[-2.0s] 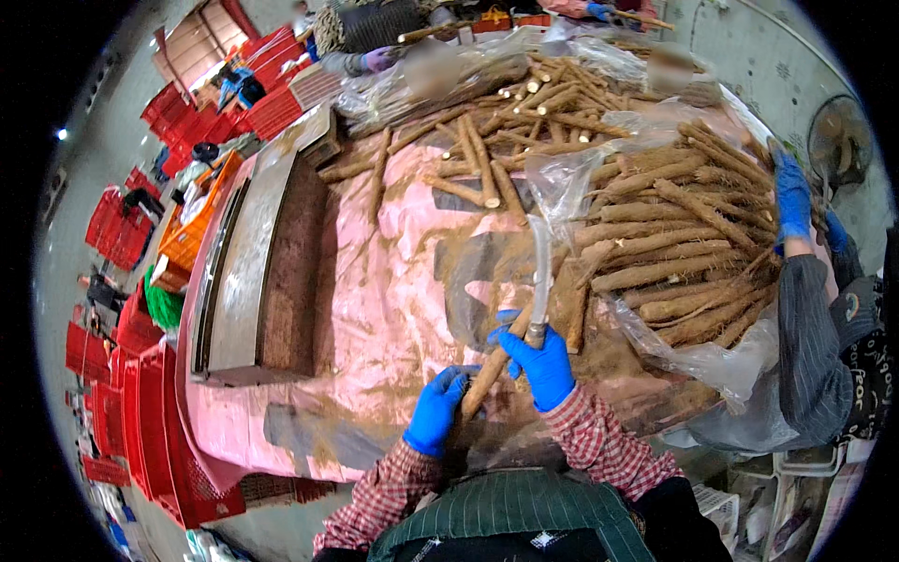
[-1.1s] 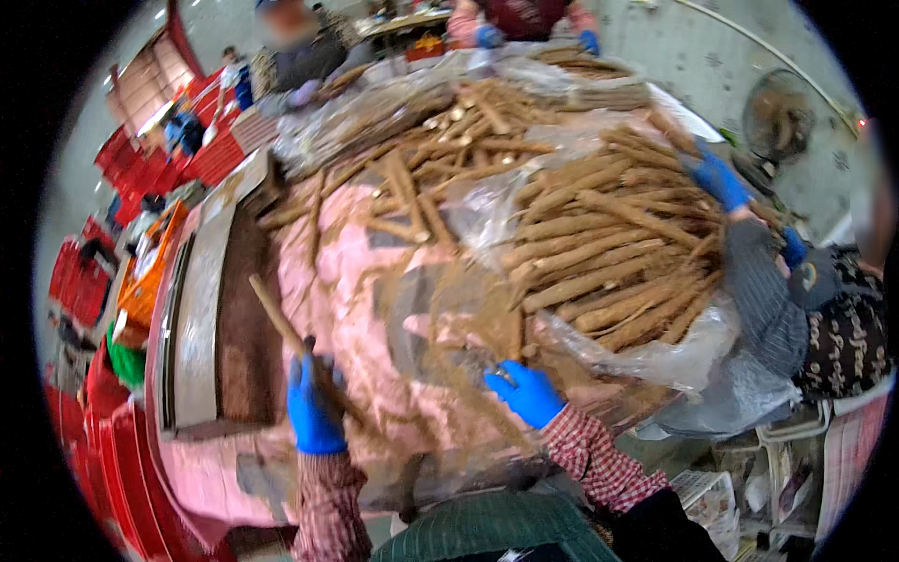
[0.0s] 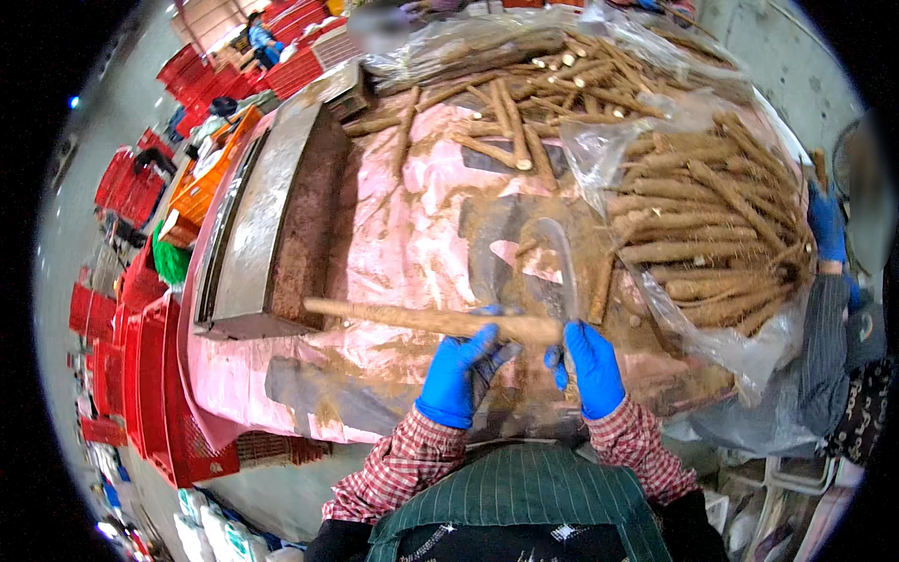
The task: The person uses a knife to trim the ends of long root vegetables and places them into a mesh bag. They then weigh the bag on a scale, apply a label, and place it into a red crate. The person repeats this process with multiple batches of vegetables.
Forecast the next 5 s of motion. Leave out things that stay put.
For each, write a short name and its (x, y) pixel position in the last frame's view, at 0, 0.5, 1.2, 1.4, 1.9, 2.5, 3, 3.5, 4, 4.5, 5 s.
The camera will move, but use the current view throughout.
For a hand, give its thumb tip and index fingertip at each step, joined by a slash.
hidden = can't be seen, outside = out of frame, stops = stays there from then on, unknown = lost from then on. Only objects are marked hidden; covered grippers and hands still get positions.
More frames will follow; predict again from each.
curved knife: (567, 278) (507, 293) (558, 298) (604, 289) (594, 295) (600, 291) (586, 248) (576, 252) (569, 253) (591, 255) (632, 221)
long brown root vegetable: (438, 322) (445, 325) (462, 318) (452, 265) (428, 141) stops
long brown root vegetable: hidden hidden hidden hidden hidden (556, 179) (510, 335) (544, 309) (522, 334) (523, 336) (526, 341)
left hand: (482, 326)/(494, 313) (454, 316)/(481, 306) (469, 312)/(498, 312) (472, 275)/(485, 284) (562, 160)/(562, 145) (491, 203)/(511, 229) (466, 396)/(462, 379) (544, 334)/(533, 307) (508, 388)/(492, 380) (507, 373)/(493, 363) (485, 399)/(475, 378)
right hand: (566, 335)/(556, 333) (542, 347)/(550, 329) (570, 320)/(568, 314) (586, 327)/(598, 311) (585, 339)/(595, 322) (585, 334)/(596, 319) (574, 248)/(560, 242) (556, 292)/(556, 291) (534, 309)/(545, 314) (544, 303)/(547, 310) (590, 274)/(587, 277)

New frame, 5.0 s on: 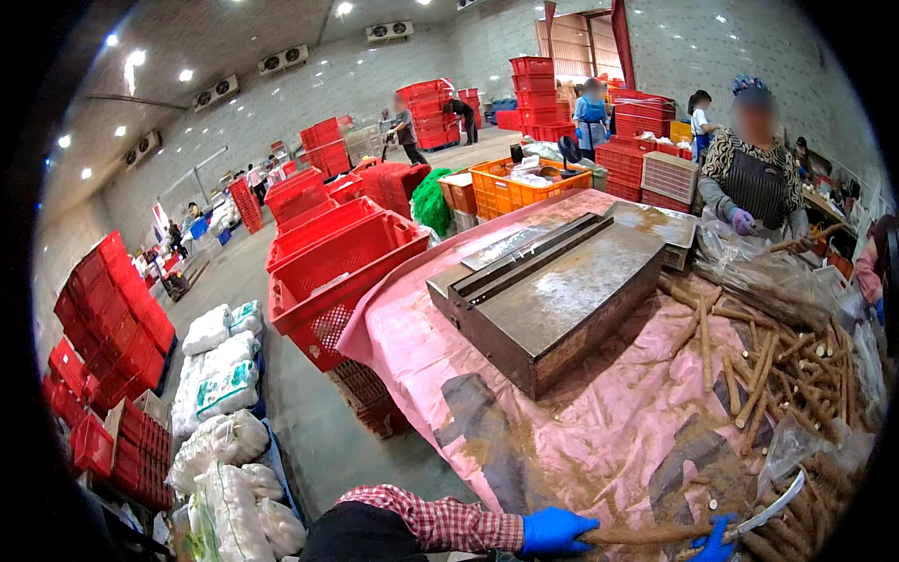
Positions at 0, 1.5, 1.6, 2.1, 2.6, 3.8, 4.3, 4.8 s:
curved knife: (767, 511) (722, 498) (710, 507) (681, 517) hidden (711, 514) (702, 512) (693, 510)
long brown root vegetable: (646, 535) (632, 495) (639, 488) (642, 515) (648, 466) (630, 481) (628, 467) (617, 471)
left hand: (586, 546)/(591, 528) (603, 524)/(611, 495) (605, 517)/(613, 489) (622, 526)/(633, 502) (654, 427)/(669, 425) (617, 444)/(630, 450) (594, 420)/(616, 416) (594, 397)/(610, 400)
right hand: (718, 526)/(713, 527) (692, 528)/(690, 519) (690, 534)/(686, 527) (668, 537)/(676, 532) (644, 542)/(642, 539) (658, 550)/(658, 551) (666, 546)/(653, 555) (652, 546)/(645, 556)

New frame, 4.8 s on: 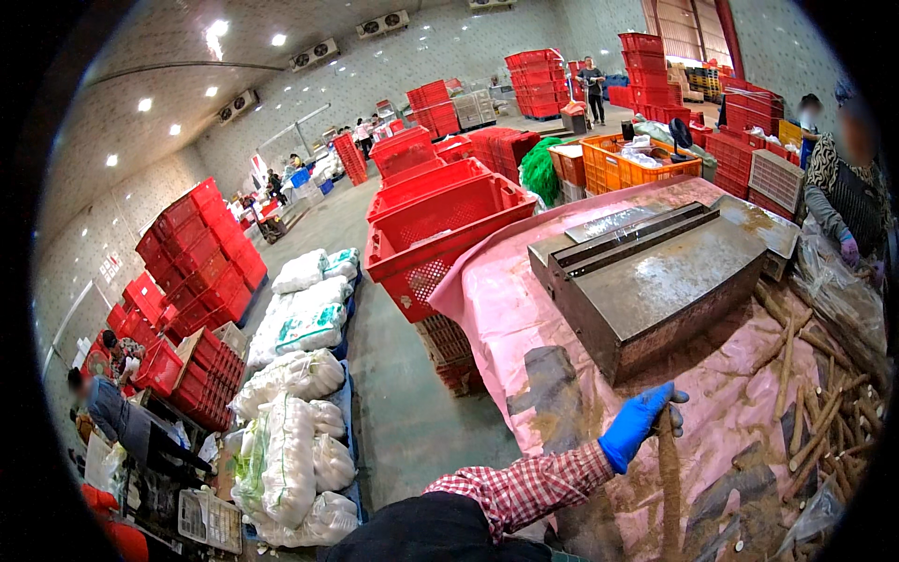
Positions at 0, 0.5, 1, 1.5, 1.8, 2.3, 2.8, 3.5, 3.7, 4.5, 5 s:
curved knife: (719, 545) (713, 540) (702, 558) (718, 553) (728, 551) (742, 546) (732, 547) outside outside outside outside
long brown root vegetable: (669, 481) (636, 479) (634, 468) (642, 475) (661, 500) (686, 492) (676, 495) (708, 462) (737, 434) (798, 386) (798, 386)
left hand: (670, 396)/(684, 403) (668, 533)/(671, 533) (662, 484)/(675, 477) (684, 515)/(697, 497) outside (698, 505)/(696, 505) (685, 420)/(693, 425) (686, 503)/(684, 502) (725, 460)/(717, 467) unknown
right hand: outside outside outside (664, 558)/(681, 549) outside/(676, 559) outside outside outside outside outside outside

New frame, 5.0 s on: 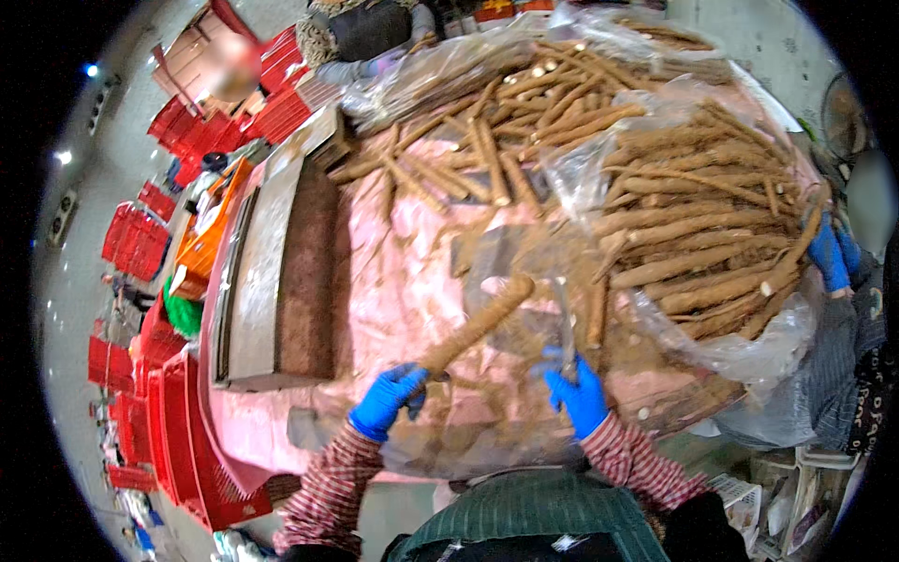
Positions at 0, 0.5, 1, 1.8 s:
curved knife: (566, 330) (540, 316) (559, 315) (535, 334)
long brown root vegetable: (471, 330) (496, 387) (508, 391) (509, 391)
left hand: (421, 373)/(436, 378) (492, 403)/(488, 387) (493, 411)/(489, 389) (509, 393)/(503, 384)
right hand: (549, 372)/(549, 358) (524, 373)/(524, 361) (543, 367)/(544, 345) (523, 380)/(521, 371)

